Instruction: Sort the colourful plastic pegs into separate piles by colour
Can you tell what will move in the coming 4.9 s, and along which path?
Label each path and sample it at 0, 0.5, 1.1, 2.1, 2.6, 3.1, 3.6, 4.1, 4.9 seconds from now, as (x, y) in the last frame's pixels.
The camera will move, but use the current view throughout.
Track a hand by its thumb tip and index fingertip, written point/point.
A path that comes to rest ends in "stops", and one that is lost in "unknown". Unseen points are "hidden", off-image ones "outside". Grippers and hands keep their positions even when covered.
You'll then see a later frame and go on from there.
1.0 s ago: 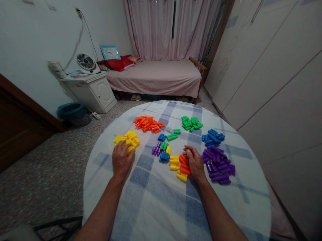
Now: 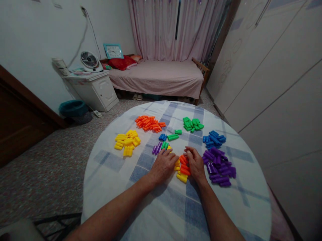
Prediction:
yellow plastic peg: (177, 161) (149, 141) (120, 144) (119, 150) hidden hidden hidden hidden hidden
yellow plastic peg: (177, 167) (177, 167) (177, 167) (147, 142) (121, 140) (121, 141) (121, 141) hidden hidden
yellow plastic peg: (182, 177) (182, 177) (182, 177) (182, 177) (182, 177) (182, 177) (167, 163) (121, 139) (120, 141)
left hand: (176, 163)/(180, 159) (148, 145)/(148, 138) (123, 145)/(121, 139) (148, 146)/(147, 137) (123, 141)/(120, 136) (188, 184)/(181, 172) (168, 166)/(168, 160) (124, 140)/(122, 135) (183, 167)/(190, 158)
right hand: (188, 151)/(186, 148) (188, 151)/(185, 148) (187, 151)/(185, 148) (187, 152)/(185, 148) (187, 151)/(185, 148) (188, 151)/(185, 148) (188, 151)/(185, 148) (187, 151)/(184, 148) (195, 149)/(188, 147)

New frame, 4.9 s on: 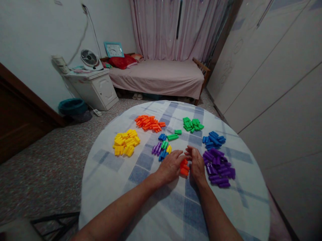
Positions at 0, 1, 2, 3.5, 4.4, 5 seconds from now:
orange plastic peg: (184, 163) (151, 120) hidden hidden hidden hidden
orange plastic peg: (185, 172) (185, 172) (161, 133) hidden hidden hidden
green plastic peg: (178, 132) (178, 132) (178, 132) (178, 132) (182, 128) (187, 124)
left hand: (183, 167)/(190, 159) (152, 123)/(154, 121) (160, 135)/(162, 133) (162, 140)/(164, 138) stops
right hand: (195, 150)/(187, 148) (191, 149)/(186, 148) (191, 149)/(186, 148) (185, 143)/(182, 137) (183, 131)/(182, 127) (186, 127)/(185, 123)

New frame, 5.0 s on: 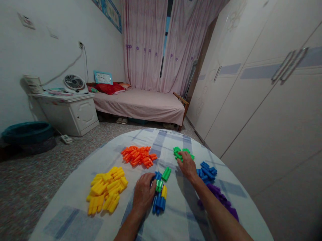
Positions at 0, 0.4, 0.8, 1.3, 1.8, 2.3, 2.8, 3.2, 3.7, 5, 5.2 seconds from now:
green plastic peg: (167, 174) (166, 177) (182, 160) (187, 154) (187, 156) hidden hidden hidden hidden hidden hidden
blue plastic peg: (158, 176) (158, 176) (158, 176) (158, 176) (158, 176) (162, 180) (173, 179) (211, 168) (209, 170) hidden hidden
blue plastic peg: (162, 204) (162, 204) (162, 204) (162, 204) (162, 204) (162, 204) (162, 204) (162, 204) (162, 204) (162, 204) (171, 213)
yellow plastic peg: (164, 192) (164, 192) (164, 192) (164, 192) (164, 192) (164, 192) (164, 192) (164, 192) (164, 192) (164, 192) (170, 200)
right hand: (179, 159)/(177, 154) (172, 179)/(164, 173) (180, 161)/(180, 156) (185, 156)/(187, 153) (168, 183)/(162, 174) (167, 186)/(163, 175) (174, 182)/(171, 172) (209, 168)/(210, 164) (182, 184)/(179, 176) (170, 203)/(174, 192) (167, 215)/(171, 196)

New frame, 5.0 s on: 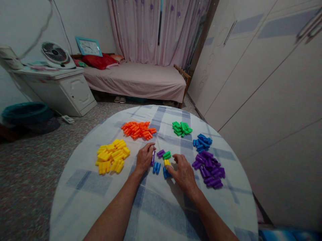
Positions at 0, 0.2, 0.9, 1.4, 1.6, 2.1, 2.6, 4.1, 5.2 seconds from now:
blue plastic peg: (167, 173) (169, 171) (178, 159) (168, 155) (182, 149) (194, 137) hidden hidden hidden
yellow plastic peg: (168, 163) (168, 163) (173, 153) (160, 150) (158, 149) (158, 148) (159, 152) hidden hidden
purple plastic peg: (153, 159) (153, 159) (153, 159) (153, 159) (153, 159) (153, 159) (153, 159) (153, 159) (117, 150)
left hand: (153, 146)/(156, 144) (153, 146)/(156, 144) (155, 146)/(157, 145) (159, 149)/(159, 145) (157, 148)/(158, 144) (157, 148)/(158, 144) (156, 149)/(159, 144) (146, 158)/(149, 152) (116, 153)/(116, 147)
right hand: (168, 165)/(171, 157) (166, 174)/(169, 160) (177, 162)/(175, 151) (169, 159)/(165, 153) (182, 150)/(180, 146) (194, 135)/(194, 136) (181, 144)/(179, 140) (172, 154)/(167, 151) (172, 154)/(167, 151)

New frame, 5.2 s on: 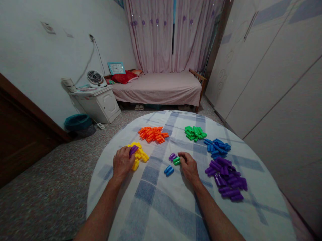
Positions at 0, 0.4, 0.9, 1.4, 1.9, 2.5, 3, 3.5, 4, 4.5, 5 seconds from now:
green plastic peg: (177, 161) (177, 161) (177, 161) (177, 161) (177, 161) (177, 160) (180, 158) (187, 146) (189, 140) (189, 140) (191, 140)
purple plastic peg: (133, 151) (131, 152) (131, 152) (135, 149) (161, 155) (171, 162) (168, 163) stops
left hand: (133, 154)/(133, 148) (151, 156)/(153, 151) (173, 161)/(177, 156) (136, 150)/(135, 147) (161, 157)/(163, 153) (169, 161)/(171, 159) (167, 158)/(171, 158) (167, 158)/(170, 157) (167, 157)/(170, 157) (166, 157)/(170, 156) (165, 157)/(168, 152)
right hand: (182, 158)/(178, 154) (182, 158)/(178, 155) (182, 158)/(178, 155) (182, 158)/(177, 155) (181, 158)/(177, 155) (177, 163)/(174, 156) (180, 162)/(178, 153) (186, 147)/(186, 141) (188, 142)/(188, 136) (188, 143)/(186, 136) (174, 161)/(169, 154)

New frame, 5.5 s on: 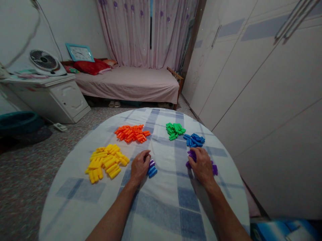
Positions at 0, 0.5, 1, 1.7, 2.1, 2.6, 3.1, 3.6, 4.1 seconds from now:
purple plastic peg: (151, 164) (151, 164) (149, 165) (207, 153) (215, 163) (203, 161) (213, 160) stops
purple plastic peg: (192, 154) (199, 156) hidden hidden hidden hidden hidden hidden hidden
blue plastic peg: (152, 172) (152, 172) (152, 172) (152, 172) (152, 172) (152, 172) (147, 177) (188, 138) (190, 139)
right hand: (191, 155)/(190, 149) (197, 159)/(198, 152) (156, 166)/(149, 157) (208, 156)/(210, 152) (216, 163)/(216, 161) (200, 160)/(198, 153) (149, 180)/(143, 174) (189, 140)/(191, 138) (188, 142)/(188, 139)

